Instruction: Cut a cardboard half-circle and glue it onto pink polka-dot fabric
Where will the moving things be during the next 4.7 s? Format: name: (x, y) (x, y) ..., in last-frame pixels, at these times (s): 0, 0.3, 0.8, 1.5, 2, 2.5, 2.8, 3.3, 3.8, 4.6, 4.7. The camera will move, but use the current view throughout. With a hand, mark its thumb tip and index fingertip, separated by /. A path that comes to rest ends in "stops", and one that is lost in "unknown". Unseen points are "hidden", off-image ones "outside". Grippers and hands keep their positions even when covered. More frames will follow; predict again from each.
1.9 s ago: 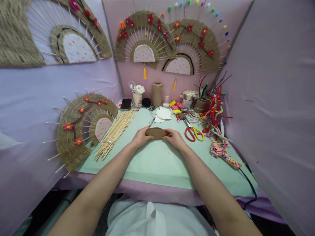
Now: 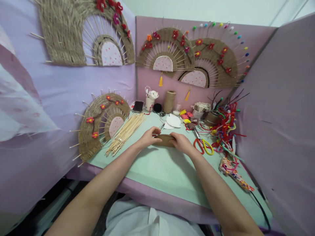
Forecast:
brown cardboard half-circle: (166, 140) (166, 139) (166, 139) (165, 139) (165, 139) (172, 138) (174, 137) (173, 138) (167, 143) (168, 127) (169, 128)
brown cardboard half-circle: (166, 139) (166, 138) (166, 137) (165, 138) (166, 138) (170, 136) (171, 135) hidden hidden hidden hidden
left hand: (161, 141)/(160, 133) (163, 141)/(162, 138) (164, 143)/(162, 136) (163, 143)/(162, 137) (163, 143)/(161, 137) (165, 142)/(166, 137) (165, 143)/(167, 139) (164, 137)/(164, 139) (165, 143)/(164, 142) (172, 131)/(171, 128) (172, 131)/(170, 128)
right hand: (170, 141)/(171, 140) (170, 143)/(170, 132) (170, 146)/(171, 130) (166, 145)/(168, 132) (166, 145)/(169, 133) (176, 138)/(175, 137) (179, 137)/(177, 135) (175, 138)/(175, 139) (170, 141)/(170, 142) (174, 130)/(173, 129) (174, 131)/(173, 130)

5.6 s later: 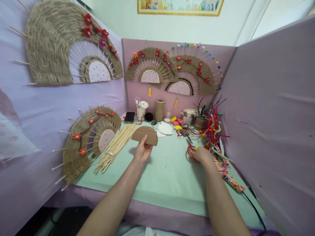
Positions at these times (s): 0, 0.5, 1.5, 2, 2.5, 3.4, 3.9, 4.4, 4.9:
brown cardboard half-circle: (145, 135) (143, 133) (143, 136) (144, 136) (146, 139) (152, 145) (153, 146) (156, 149) (157, 151)
scissors with red and yellow handles: (192, 149) (162, 161) (160, 167) (162, 168) (165, 169) (171, 170) (176, 172) (178, 171) (180, 173)
left hand: (147, 135)/(146, 133) (144, 133)/(143, 130) (144, 138)/(144, 132) (145, 138)/(144, 133) (147, 141)/(147, 136) (153, 146)/(152, 142) (155, 146)/(153, 142) (158, 148)/(157, 144) (159, 151)/(158, 146)
right hand: (193, 152)/(195, 153) (156, 166)/(160, 160) (157, 167)/(159, 168) (158, 167)/(160, 171) (157, 167)/(163, 169) (164, 170)/(170, 172) (167, 169)/(177, 175) (171, 174)/(177, 173) (174, 171)/(181, 175)

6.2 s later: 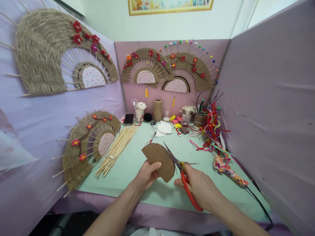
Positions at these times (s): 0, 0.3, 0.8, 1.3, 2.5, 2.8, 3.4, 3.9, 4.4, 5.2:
brown cardboard half-circle: (159, 160) (159, 161) (154, 153) (154, 152) (144, 139) (143, 139) (146, 140) (156, 144) (149, 138) (149, 137)
scissors with red and yellow handles: (183, 174) (184, 175) (183, 152) (172, 148) (173, 141) (183, 146) (188, 150) stops
left hand: (161, 162)/(163, 153) (161, 163)/(164, 155) (157, 155)/(159, 151) (159, 156)/(160, 150) (139, 133)/(142, 132) (138, 134)/(141, 132) (139, 136)/(140, 134) (140, 135)/(147, 137) (144, 139)/(143, 136) (143, 138)/(142, 135)
right hand: (178, 177)/(183, 178) (179, 175)/(184, 179) (172, 155)/(177, 157) (163, 150)/(170, 149) (175, 143)/(178, 143) (188, 149)/(191, 147) (178, 142)/(179, 141) (162, 146)/(161, 146) (173, 145)/(173, 143) unknown

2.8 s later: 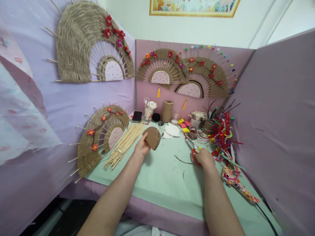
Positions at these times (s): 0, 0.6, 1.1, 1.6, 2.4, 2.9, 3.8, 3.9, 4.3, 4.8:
brown cardboard half-circle: (152, 138) (154, 139) (165, 144) (157, 137) (158, 136) (163, 140) (175, 132) (177, 133) (174, 132) (173, 132)
brown cardboard half-circle: hidden hidden hidden hidden hidden (162, 146) (157, 138) (157, 137) (161, 140) (175, 143)
scissors with red and yellow handles: (195, 151) (201, 156) stops
left hand: (148, 131)/(150, 131) (149, 134)/(149, 132) (150, 133)/(157, 136) (153, 137)/(153, 134) (153, 137)/(151, 134) (157, 139)/(157, 135) (148, 136)/(148, 133) (148, 136)/(148, 132) (153, 138)/(155, 135) (149, 131)/(149, 139)
right hand: (196, 154)/(198, 153) (187, 145)/(187, 145) (171, 147)/(170, 147) (182, 148)/(182, 146) unknown

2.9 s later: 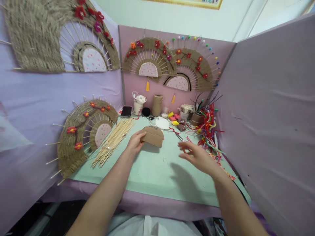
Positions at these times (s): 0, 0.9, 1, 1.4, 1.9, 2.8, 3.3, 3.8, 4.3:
brown cardboard half-circle: (154, 134) (165, 126) (167, 126) (164, 126) stops
brown cardboard half-circle: (152, 140) (147, 133) (147, 132) (151, 134) (164, 136) (161, 144) (159, 148) stops
left hand: (146, 133)/(146, 130) (138, 131)/(137, 128) (138, 131)/(138, 128) (143, 133)/(145, 130) (138, 126)/(139, 134) (161, 132)/(161, 126) (151, 124)/(149, 133) (152, 133)/(153, 134) (151, 134)/(153, 134)
right hand: (178, 154)/(177, 145) (168, 132)/(171, 132) (171, 130)/(173, 131) (157, 140)/(158, 132) (158, 145)/(162, 129) unknown

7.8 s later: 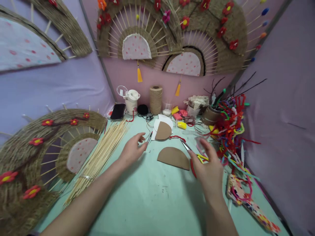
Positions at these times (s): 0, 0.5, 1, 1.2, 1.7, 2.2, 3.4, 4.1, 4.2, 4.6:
brown cardboard half-circle: (163, 131) (166, 130) (169, 138) (172, 146) (185, 145) (156, 163) stops
brown cardboard half-circle: (174, 158) (174, 158) (174, 158) (174, 158) (176, 159) (157, 167) (158, 158) stops
clear plastic protractor: (202, 146) (210, 146) (196, 148) (184, 147) (190, 143) (158, 152) (157, 156) hidden hidden hidden
left hand: (147, 141)/(146, 133) (169, 133)/(163, 123) (169, 142)/(168, 141) (176, 150)/(175, 148) (171, 168)/(170, 144) (153, 178)/(149, 147) (151, 164)/(152, 156) (152, 167)/(150, 165) stops
right hand: (189, 151)/(198, 138) (207, 149)/(214, 138) (187, 151)/(198, 136) (175, 159)/(184, 137) (185, 154)/(195, 137) (161, 175)/(164, 149) (162, 167)/(163, 153) (159, 169)/(161, 159) (159, 170)/(161, 158) (169, 172)/(171, 146)

